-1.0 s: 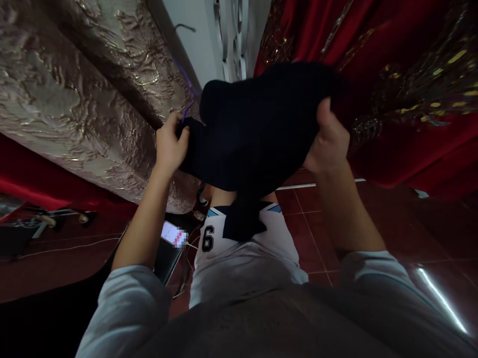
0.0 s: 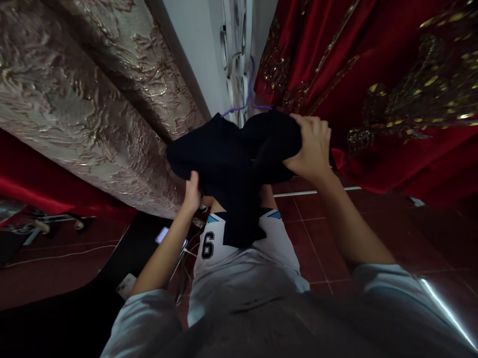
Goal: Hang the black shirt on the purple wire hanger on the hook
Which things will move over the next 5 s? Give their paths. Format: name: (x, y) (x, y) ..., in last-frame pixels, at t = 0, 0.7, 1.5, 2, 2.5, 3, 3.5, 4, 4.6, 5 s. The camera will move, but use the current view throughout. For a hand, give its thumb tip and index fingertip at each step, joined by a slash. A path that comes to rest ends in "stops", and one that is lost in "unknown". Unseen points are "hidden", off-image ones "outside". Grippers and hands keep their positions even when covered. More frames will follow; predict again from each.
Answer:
black shirt: (239, 164) (239, 165) (242, 168) (245, 167) (254, 165) (253, 165) (247, 208) (243, 213) (234, 200) (238, 194)
purple wire hanger: (248, 119) (246, 130) (246, 130) (246, 130) (246, 130) (246, 130) (246, 130) (246, 130) (246, 130) (251, 137)
left hand: (196, 169)/(203, 164) (203, 192)/(190, 187) (249, 195)/(245, 199) (243, 144)/(243, 144) (197, 167)/(200, 167) (187, 153)/(188, 152) (251, 177)/(244, 185) unknown
right hand: (284, 154)/(293, 117) (243, 194)/(247, 208) (260, 137)/(257, 150) (252, 153)/(255, 164) (257, 186)/(256, 191) (250, 197)/(249, 201) (252, 193)/(254, 180) (238, 196)/(239, 195) (248, 167)/(248, 171) (261, 177)/(263, 177)

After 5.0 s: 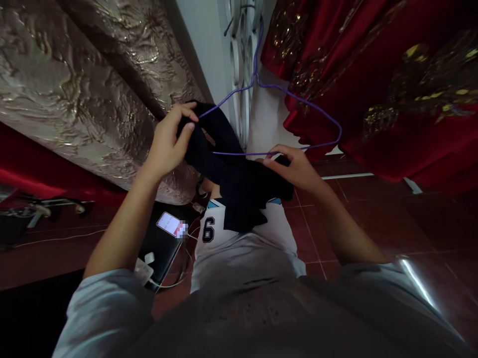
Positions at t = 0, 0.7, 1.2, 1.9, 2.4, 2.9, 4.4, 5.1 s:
black shirt: (239, 179) (274, 154) (273, 146) (239, 188) (219, 192) (252, 155) (246, 146) (247, 146)
purple wire hanger: (258, 111) (253, 102) (251, 95) (212, 156) (184, 169) (245, 112) stops
left hand: (198, 127)/(200, 121) (204, 99)/(208, 104) (203, 108)/(204, 107) (214, 158)/(219, 145) (183, 151)/(182, 141) (223, 172)/(224, 162) (245, 186)/(243, 188) (242, 191)/(242, 188)

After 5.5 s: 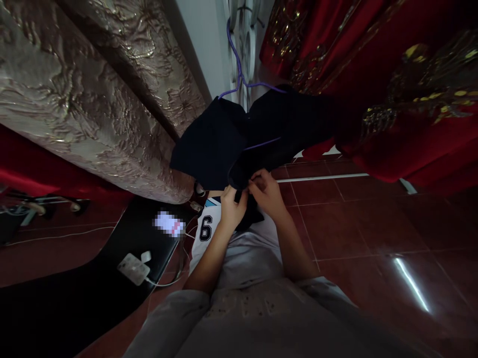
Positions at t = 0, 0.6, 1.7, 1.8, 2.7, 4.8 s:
black shirt: (245, 144) (245, 143) (240, 147) (255, 148) (244, 194) (260, 142)
purple wire hanger: (245, 105) (245, 105) (245, 105) (245, 105) (245, 105) (239, 97)
left hand: (243, 188)/(247, 184) (238, 183)/(241, 185) (157, 131)/(167, 134) (192, 155)/(200, 160) (231, 166)/(229, 166) (197, 109)/(200, 110)
right hand: (248, 181)/(250, 181) (244, 175)/(245, 184) (232, 170)/(236, 181) (241, 171)/(243, 180) (249, 188)/(244, 179) (379, 82)/(337, 88)

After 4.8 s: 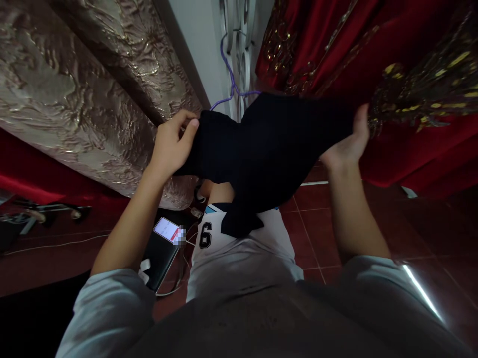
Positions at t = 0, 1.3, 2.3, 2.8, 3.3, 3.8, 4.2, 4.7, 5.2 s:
black shirt: (258, 151) (236, 154) (242, 155) (242, 155) (248, 153) (247, 153) (241, 154) (241, 151) (239, 155)
purple wire hanger: (236, 111) (249, 105) (244, 118) stops
left hand: (198, 122)/(201, 122) (173, 164)/(195, 155) (212, 187)/(207, 182) (210, 192)/(186, 183) (240, 191)/(243, 186) (241, 189)/(241, 182) (246, 186)/(247, 182) (243, 141)/(241, 142) (186, 154)/(190, 155)
right hand: (364, 96)/(327, 101) (285, 146)/(294, 100) (244, 184)/(241, 200) (247, 184)/(247, 195) (245, 186)/(249, 197) (244, 182)/(243, 190) (262, 125)/(256, 141) (252, 149)/(254, 162) (258, 174)/(260, 183)

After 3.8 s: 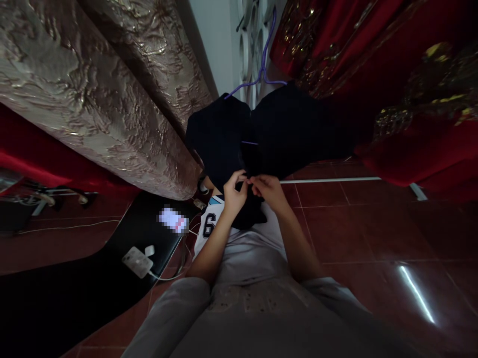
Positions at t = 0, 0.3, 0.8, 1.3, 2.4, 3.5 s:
black shirt: (255, 144) (250, 144) (251, 140) (247, 146) (252, 184) (246, 195)
left hand: (246, 181)/(246, 174) (252, 179)/(253, 174) (254, 129)/(252, 130) (191, 143)/(196, 144) (237, 160)/(236, 160) (215, 180)/(211, 183)
right hand: (250, 174)/(249, 182) (277, 112)/(268, 130) (262, 139)/(264, 153) (266, 167)/(268, 176) (260, 169)/(258, 178) (253, 179)/(257, 188)

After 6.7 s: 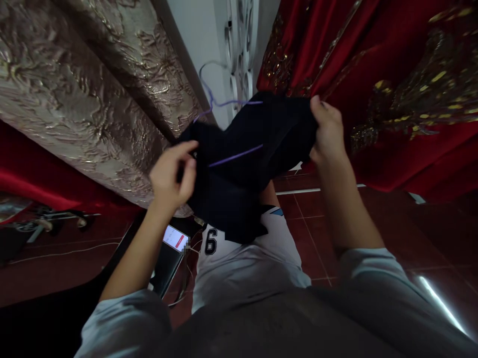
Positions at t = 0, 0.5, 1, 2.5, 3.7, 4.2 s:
black shirt: (245, 164) (251, 167) (245, 160) (243, 159) (238, 158) (254, 192)
purple wire hanger: (223, 124) (243, 130) stops
left hand: (195, 161)/(196, 140) (224, 176)/(223, 169) (234, 193)/(226, 191) (243, 195)/(247, 193) (172, 135)/(180, 137) (243, 177)/(244, 177)
right hand: (311, 99)/(305, 110) (323, 159)/(339, 151) (244, 185)/(246, 201) (247, 191)/(247, 193) (242, 171)/(247, 182) (257, 186)/(261, 182)

